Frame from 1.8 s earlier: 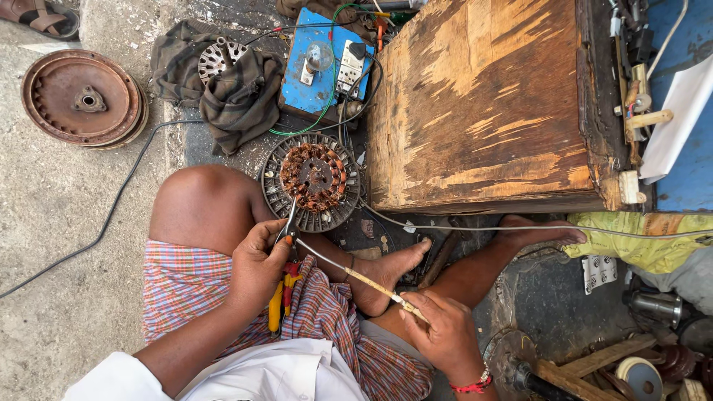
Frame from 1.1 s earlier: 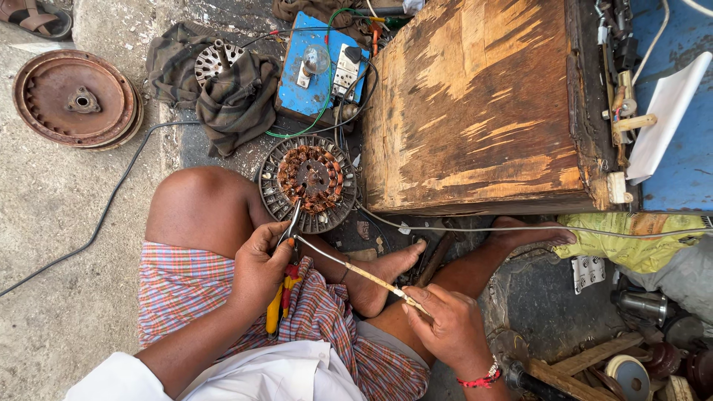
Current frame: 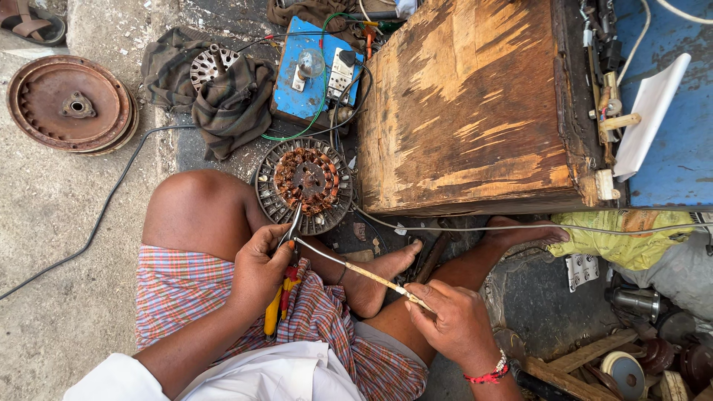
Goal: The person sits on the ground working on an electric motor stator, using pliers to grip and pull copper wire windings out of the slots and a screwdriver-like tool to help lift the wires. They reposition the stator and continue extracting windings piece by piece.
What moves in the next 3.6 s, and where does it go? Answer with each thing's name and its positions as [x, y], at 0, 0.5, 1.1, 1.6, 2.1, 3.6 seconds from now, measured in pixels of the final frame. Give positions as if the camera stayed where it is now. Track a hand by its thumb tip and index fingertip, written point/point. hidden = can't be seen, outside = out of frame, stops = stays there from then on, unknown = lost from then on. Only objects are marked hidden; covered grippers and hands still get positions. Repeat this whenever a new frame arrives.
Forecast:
thin wooden-handled tool with metal tip: [367, 274] [368, 275] [365, 267] [360, 268] [359, 267] [351, 276]
left hand: [291, 244]/[293, 231] [294, 245]/[295, 231] [289, 241]/[291, 227] [284, 240]/[286, 226] [284, 239]/[285, 227] [277, 239]/[277, 229]
right hand: [407, 303]/[407, 286] [408, 298]/[408, 290] [407, 295]/[422, 287] [404, 301]/[420, 295] [395, 306]/[415, 274] [390, 310]/[405, 298]

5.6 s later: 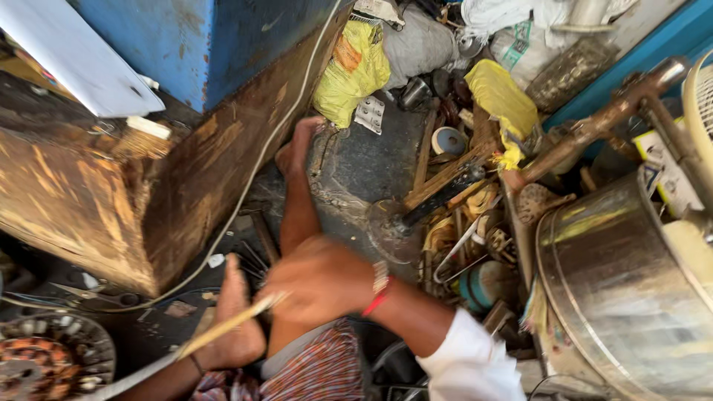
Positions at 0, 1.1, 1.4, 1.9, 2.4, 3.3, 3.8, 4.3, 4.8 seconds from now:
thin wooden-handled tool with metal tip: [206, 338] [364, 184] [182, 355] [192, 352] [193, 353] [197, 351] stops
right hand: [287, 303]/[287, 295] [355, 215]/[356, 216] [234, 347]/[226, 334] [244, 330]/[233, 321] [242, 331]/[233, 322] [244, 331]/[236, 320] [244, 330]/[236, 320] [244, 336]/[240, 326] [244, 337]/[239, 326]

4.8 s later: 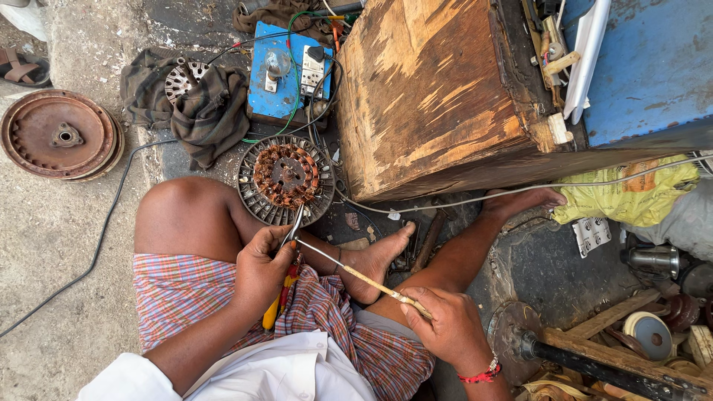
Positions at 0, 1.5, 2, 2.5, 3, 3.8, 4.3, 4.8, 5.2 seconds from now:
thin wooden-handled tool with metal tip: [367, 280] [367, 280] [366, 280] [367, 281] [362, 280] [353, 265] [354, 269] stops

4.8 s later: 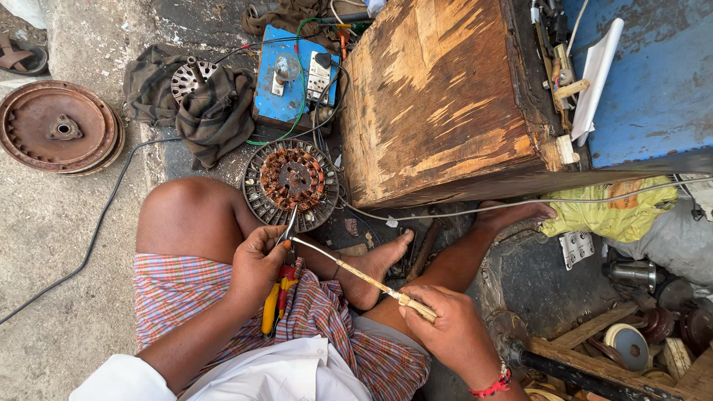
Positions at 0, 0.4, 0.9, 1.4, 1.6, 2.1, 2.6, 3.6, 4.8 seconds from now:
thin wooden-handled tool with metal tip: [363, 276] [364, 278] [365, 278] [365, 277] [365, 279] [359, 282] [351, 283] [348, 273] [353, 270]
right hand: [403, 308]/[404, 290] [402, 310]/[401, 293] [404, 309]/[404, 292] [403, 309]/[404, 292] [402, 310]/[402, 291] [397, 317]/[401, 302] [387, 321]/[392, 306] [383, 308]/[406, 309] [384, 297]/[412, 294]

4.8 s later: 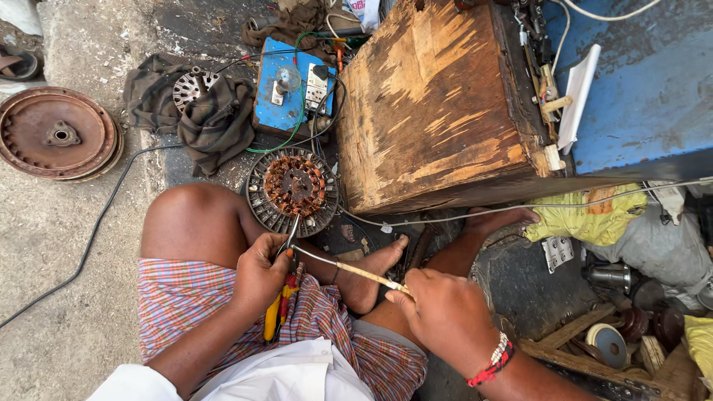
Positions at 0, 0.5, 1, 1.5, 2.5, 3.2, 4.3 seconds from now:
snips with red and yellow handles: [285, 278] [313, 294] [321, 290] [315, 287] [239, 254] [265, 224] [273, 203]
thin wooden-handled tool with metal tip: [359, 272] [336, 277] [426, 285] [482, 292] hidden hidden hidden
left hand: [290, 252]/[290, 242] [293, 260]/[295, 251] [310, 299]/[302, 282] [311, 303]/[305, 289] [241, 275]/[242, 264] [267, 237]/[268, 240] [268, 209]/[250, 192]
right hand: [389, 297]/[416, 293] [369, 288]/[382, 307] [464, 311]/[467, 314] [474, 303]/[472, 307] [338, 256]/[342, 250] [323, 230]/[326, 230] [322, 237]/[322, 238]

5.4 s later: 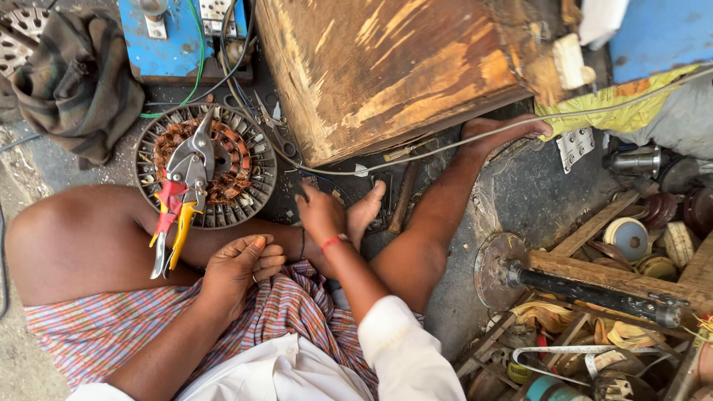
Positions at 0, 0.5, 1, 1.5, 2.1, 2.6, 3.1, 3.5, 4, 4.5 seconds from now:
left hand: [259, 240]/[270, 241] [264, 244]/[274, 245] [264, 227]/[275, 227] [284, 228]/[295, 232] [280, 253]/[290, 255] [275, 244]/[285, 248] [276, 235]/[286, 239] [301, 231]/[311, 233] [294, 232]/[305, 241] [288, 236]/[301, 241]
right hand: [297, 195]/[300, 184] [302, 178]/[306, 182] [302, 200]/[302, 202] [299, 232]/[296, 233] [287, 243]/[283, 243] [331, 199]/[331, 189] [328, 195]/[332, 194] [329, 230]/[325, 228] [315, 228]/[313, 230] [307, 234]/[305, 233]

